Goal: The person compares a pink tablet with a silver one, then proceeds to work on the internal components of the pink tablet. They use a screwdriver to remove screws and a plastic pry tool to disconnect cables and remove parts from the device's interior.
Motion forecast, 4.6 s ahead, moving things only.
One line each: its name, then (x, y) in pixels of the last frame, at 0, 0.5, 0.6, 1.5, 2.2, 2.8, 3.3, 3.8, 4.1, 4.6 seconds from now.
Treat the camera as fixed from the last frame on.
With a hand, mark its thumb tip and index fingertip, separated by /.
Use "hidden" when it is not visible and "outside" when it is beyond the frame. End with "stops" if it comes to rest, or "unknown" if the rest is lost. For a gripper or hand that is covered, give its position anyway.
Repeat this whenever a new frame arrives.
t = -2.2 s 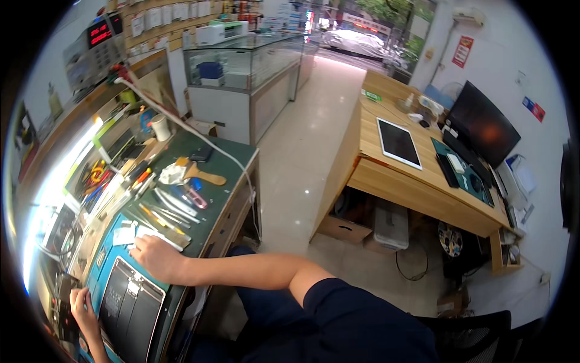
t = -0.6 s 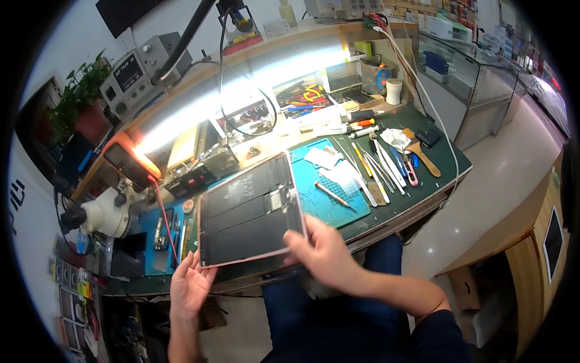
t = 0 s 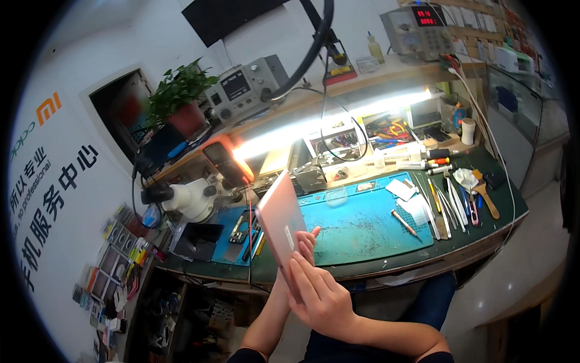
pink tablet with exposed internals: (284, 231) (301, 230) (297, 238) (361, 246) (424, 256) (444, 266) (439, 270) (405, 273) (412, 284) (401, 294)
silver tablet with white bezel: hidden hidden hidden hidden hidden hidden hidden (503, 267) (487, 275) (474, 290)
left hand: (299, 236)/(308, 228) (320, 227)/(345, 223) (309, 225)/(345, 226) (372, 223)/(417, 226) (444, 245)/(475, 250) (462, 251)/(489, 268) (459, 253)/(489, 267) (422, 250)/(460, 252) (436, 261)/(469, 259) (436, 275)/(464, 273)
right hand: (291, 290)/(296, 259) (320, 294)/(312, 276) (321, 299)/(308, 284) (370, 314)/(368, 305) unknown

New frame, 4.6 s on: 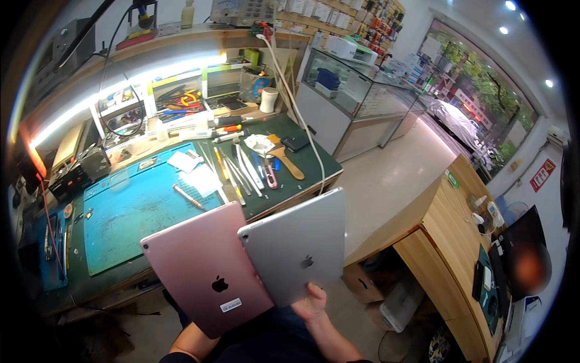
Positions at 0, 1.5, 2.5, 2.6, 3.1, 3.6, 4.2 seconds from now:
pink tablet with exposed internals: (213, 275) (228, 295) (237, 280) (231, 283) (232, 284) (223, 284) (218, 282)
silver tablet with white bezel: (299, 251) (313, 268) (298, 281) (295, 281) (318, 272) (302, 288) (300, 243)
left hand: (243, 248)/(276, 238) (261, 267)/(285, 255) (255, 255)/(278, 239) (252, 254)/(273, 236) (251, 256)/(276, 240) (246, 259)/(271, 246) (237, 255)/(259, 243)
right hand: (311, 285)/(299, 267) (318, 291)/(304, 271) (307, 301)/(288, 285) (307, 302)/(290, 285) (315, 296)/(297, 283) (315, 302)/(305, 278) (318, 291)/(306, 272)

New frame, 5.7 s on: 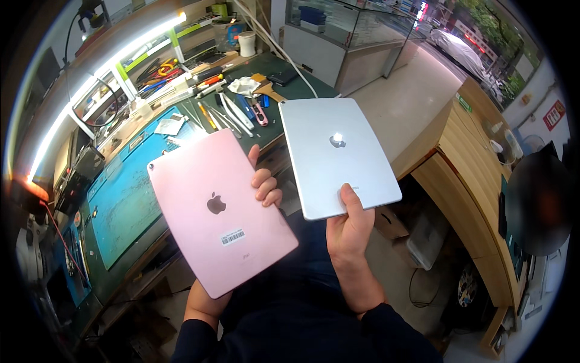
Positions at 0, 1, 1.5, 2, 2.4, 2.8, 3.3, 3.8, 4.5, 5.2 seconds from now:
pink tablet with exposed internals: (220, 211) (217, 208) (216, 181) (262, 134) (263, 128) (259, 124) (282, 202) (272, 202) (287, 213) (288, 221)
silver tablet with white bezel: (339, 154) (331, 138) (330, 130) (357, 126) (357, 124) (371, 121) (382, 129) (380, 130) (385, 130) (387, 133)
left hand: (213, 170)/(258, 146) (206, 166)/(247, 138) (216, 160)/(235, 153) (216, 149)/(239, 143) (219, 149)/(241, 142) (217, 146)/(236, 138) (243, 195)/(238, 184) (237, 189)/(237, 188) (255, 210)/(241, 201) (262, 217)/(243, 207)
right hand: (347, 189)/(354, 167) (373, 177)/(360, 159) (378, 172)/(366, 154) (394, 168)/(386, 150) (395, 168)/(385, 150) (401, 165)/(392, 146) (405, 166)/(397, 150) (404, 172)/(398, 153) (408, 174)/(401, 154) (414, 176)/(401, 156)

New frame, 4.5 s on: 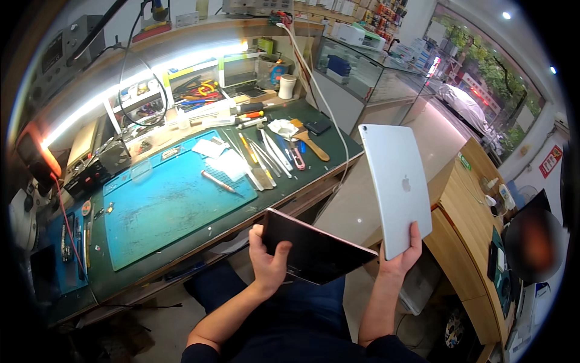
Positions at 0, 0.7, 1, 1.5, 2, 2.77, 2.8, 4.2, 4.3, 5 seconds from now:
pink tablet with exposed internals: (314, 249) (312, 256) (286, 259) (283, 259) (274, 264) (261, 259) (262, 260) (254, 264) (254, 263) (255, 255)
silver tablet with white bezel: (400, 187) (400, 189) (391, 198) (410, 224) (383, 256) (346, 261) (345, 262) (340, 262) (342, 262) (345, 253)
left hand: (288, 242)/(272, 233) (291, 249)/(271, 238) (259, 237)/(263, 234) (260, 234)/(268, 231) (272, 226)/(273, 230) (264, 230)/(275, 234) (262, 231)/(277, 235) (270, 232)/(283, 246) (270, 231)/(282, 244) (266, 226)/(282, 237)
right hand: (414, 225)/(410, 208) (418, 227)/(408, 209) (405, 227)/(391, 214) (387, 235)/(391, 227) (343, 256)/(331, 244) (306, 273)/(279, 288) (305, 274)/(278, 290) (308, 273)/(285, 293) (312, 272)/(288, 290) (328, 261)/(301, 273)

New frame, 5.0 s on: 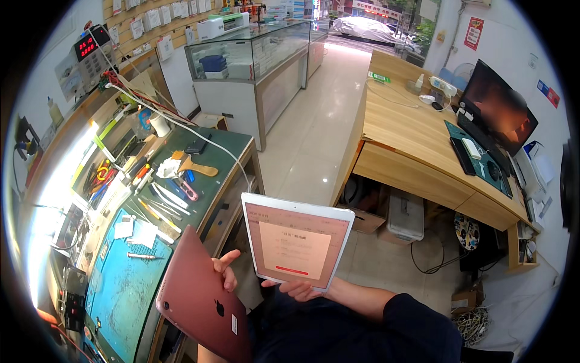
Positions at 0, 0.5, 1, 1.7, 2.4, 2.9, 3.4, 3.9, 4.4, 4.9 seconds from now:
pink tablet with exposed internals: (206, 299) (198, 307) (209, 302) (200, 300) (189, 293) (184, 287) (183, 286) (186, 279) (173, 287) (144, 303)
silver tablet with white bezel: (295, 244) (281, 245) (262, 199) (255, 206) (260, 201) (252, 207) (261, 201) (439, 121) (421, 126) (393, 129)
left hand: (199, 269)/(217, 271) (193, 276)/(211, 277) (200, 270)/(220, 271) (197, 269)/(214, 262) (193, 262)/(210, 259) (179, 256)/(201, 255) (180, 254)/(200, 256) (189, 253)/(210, 250) (169, 253)/(190, 258) (117, 321)/(131, 307)
right hand: (283, 260)/(264, 286) (313, 232)/(294, 235) (304, 229)/(298, 214) (311, 235)/(287, 220) (315, 237)/(290, 221) (330, 232)/(304, 216) (335, 224)/(310, 209) (450, 151)/(451, 143) (441, 145)/(431, 134) (387, 130)/(374, 107)

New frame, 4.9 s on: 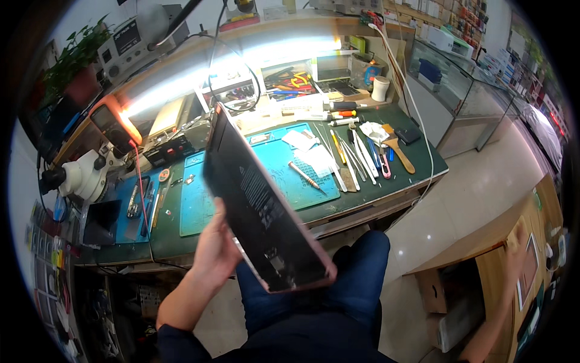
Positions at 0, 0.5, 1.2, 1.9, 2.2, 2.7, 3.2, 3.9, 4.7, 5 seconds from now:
pink tablet with exposed internals: (259, 207) (225, 214) (248, 204) stops
precision screwdriver: (306, 177) (294, 168) (244, 146) (201, 172) (198, 178) hidden hidden (190, 171) (203, 140) (206, 158)
left hand: (218, 198)/(244, 199) (204, 235)/(210, 227) (246, 246)/(263, 244) (214, 198)/(221, 195) (210, 202)/(218, 200) (212, 203)/(221, 185) (222, 198)/(222, 167) (219, 196)/(219, 158) (215, 175)/(213, 172) (224, 152)/(223, 150)
right hand: (515, 249)/(522, 223) (304, 184)/(299, 166) (254, 152)/(242, 126) (220, 181)/(200, 162) (218, 190)/(198, 172) (212, 194)/(191, 180) (208, 193)/(190, 174) (210, 187)/(185, 164) (226, 143)/(214, 115) (222, 160)/(208, 134)

